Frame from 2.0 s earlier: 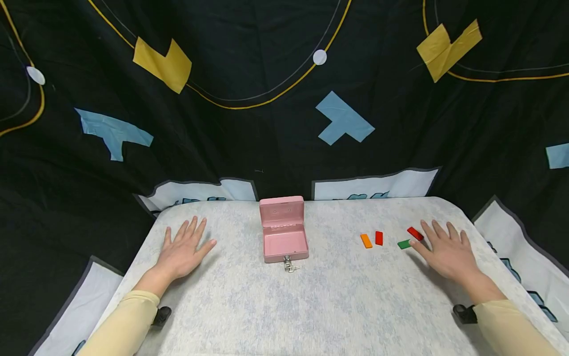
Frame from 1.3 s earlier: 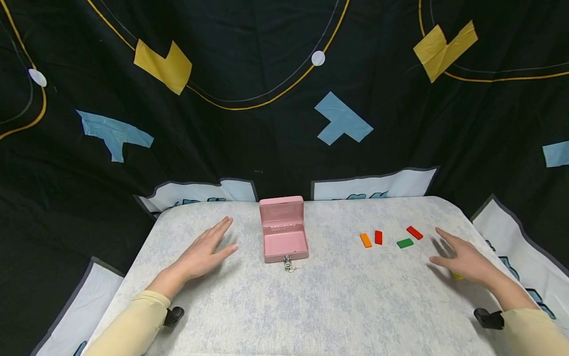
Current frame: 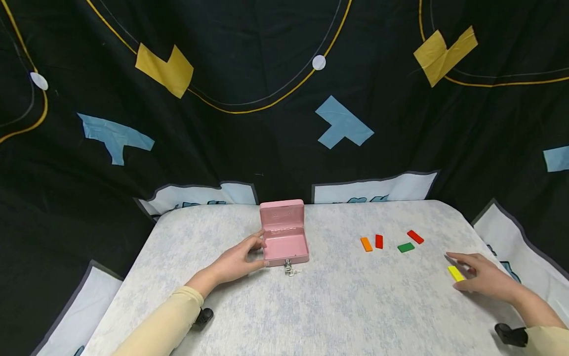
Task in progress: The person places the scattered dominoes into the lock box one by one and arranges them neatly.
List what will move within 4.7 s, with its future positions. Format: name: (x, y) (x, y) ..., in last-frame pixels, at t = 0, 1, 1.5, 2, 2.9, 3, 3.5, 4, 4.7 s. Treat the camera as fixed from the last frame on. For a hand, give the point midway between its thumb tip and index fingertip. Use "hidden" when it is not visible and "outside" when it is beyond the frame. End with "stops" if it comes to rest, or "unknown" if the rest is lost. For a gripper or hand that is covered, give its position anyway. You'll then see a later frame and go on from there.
yellow domino: (456, 274) (456, 274) (455, 274) (456, 274) (455, 274) (455, 274) (455, 274) (440, 265) (397, 246)
right hand: (440, 268) (446, 272) (446, 272) (447, 272) (446, 272) (447, 272) (446, 272) (431, 265) (389, 247)

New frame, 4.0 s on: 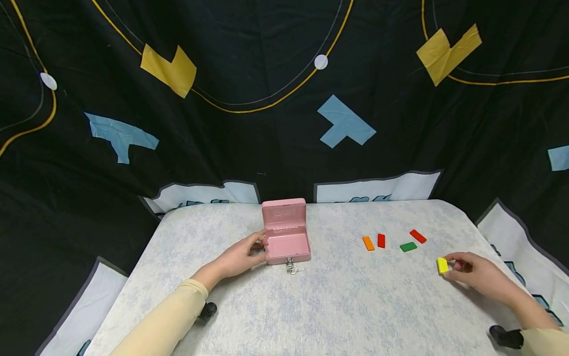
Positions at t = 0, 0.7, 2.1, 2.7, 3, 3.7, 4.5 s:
yellow domino: (442, 265) (399, 245) (330, 231) (308, 235) (295, 237) (275, 242) (271, 246)
right hand: (434, 265) (391, 246) (325, 232) (304, 235) (291, 237) (270, 242) (266, 247)

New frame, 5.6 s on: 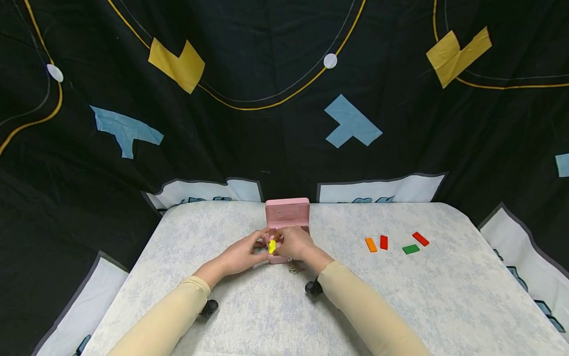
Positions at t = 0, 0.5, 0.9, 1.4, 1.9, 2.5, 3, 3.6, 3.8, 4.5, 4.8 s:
right hand: (266, 246) (268, 246) (268, 245) (279, 236) (306, 232) (347, 232) (369, 236) (383, 239) stops

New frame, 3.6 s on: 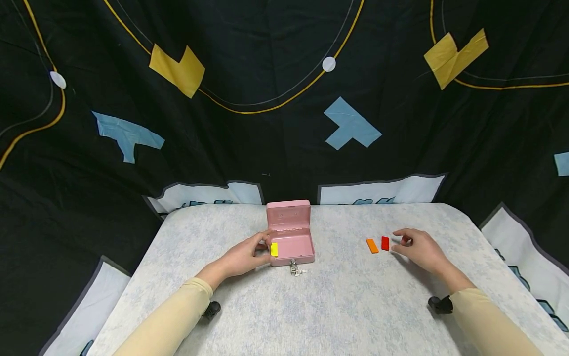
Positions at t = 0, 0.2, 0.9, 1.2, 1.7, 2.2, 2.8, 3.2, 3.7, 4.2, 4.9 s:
red domino: (385, 243) (385, 243) (385, 243) (384, 242) (385, 242) (385, 242) (384, 242) (384, 237) (370, 236) (356, 238) (339, 240)
right hand: (384, 240) (384, 241) (380, 242) (380, 242) (379, 243) (380, 244) (379, 245) (378, 238) (366, 237) (353, 239) (335, 241)

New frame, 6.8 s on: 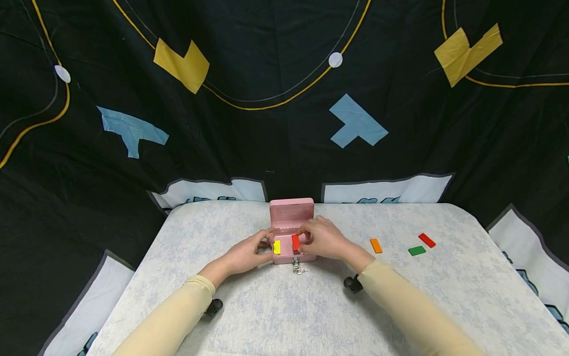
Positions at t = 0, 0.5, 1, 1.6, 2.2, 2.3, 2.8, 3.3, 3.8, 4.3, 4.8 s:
red domino: (296, 242) (288, 244) (284, 246) stops
right hand: (293, 242) (284, 243) (281, 245) (280, 246) (280, 246) (280, 246) (280, 245) (278, 244) (282, 240) (302, 236) (331, 227)

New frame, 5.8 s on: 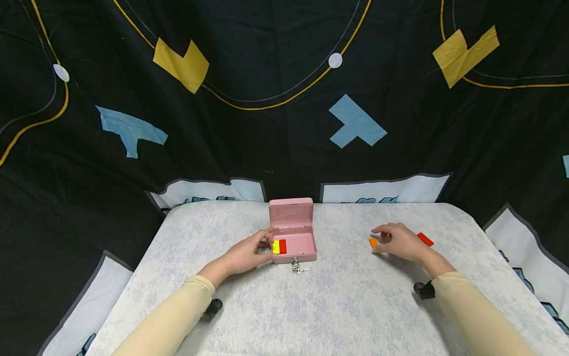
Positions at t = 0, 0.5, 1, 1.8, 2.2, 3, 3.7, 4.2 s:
orange domino: (374, 244) (374, 244) (374, 245) (374, 245) (375, 245) (372, 242) (361, 239) (352, 241)
right hand: (364, 239) (367, 244) (367, 245) (368, 245) (368, 245) (366, 242) (356, 240) (348, 242)

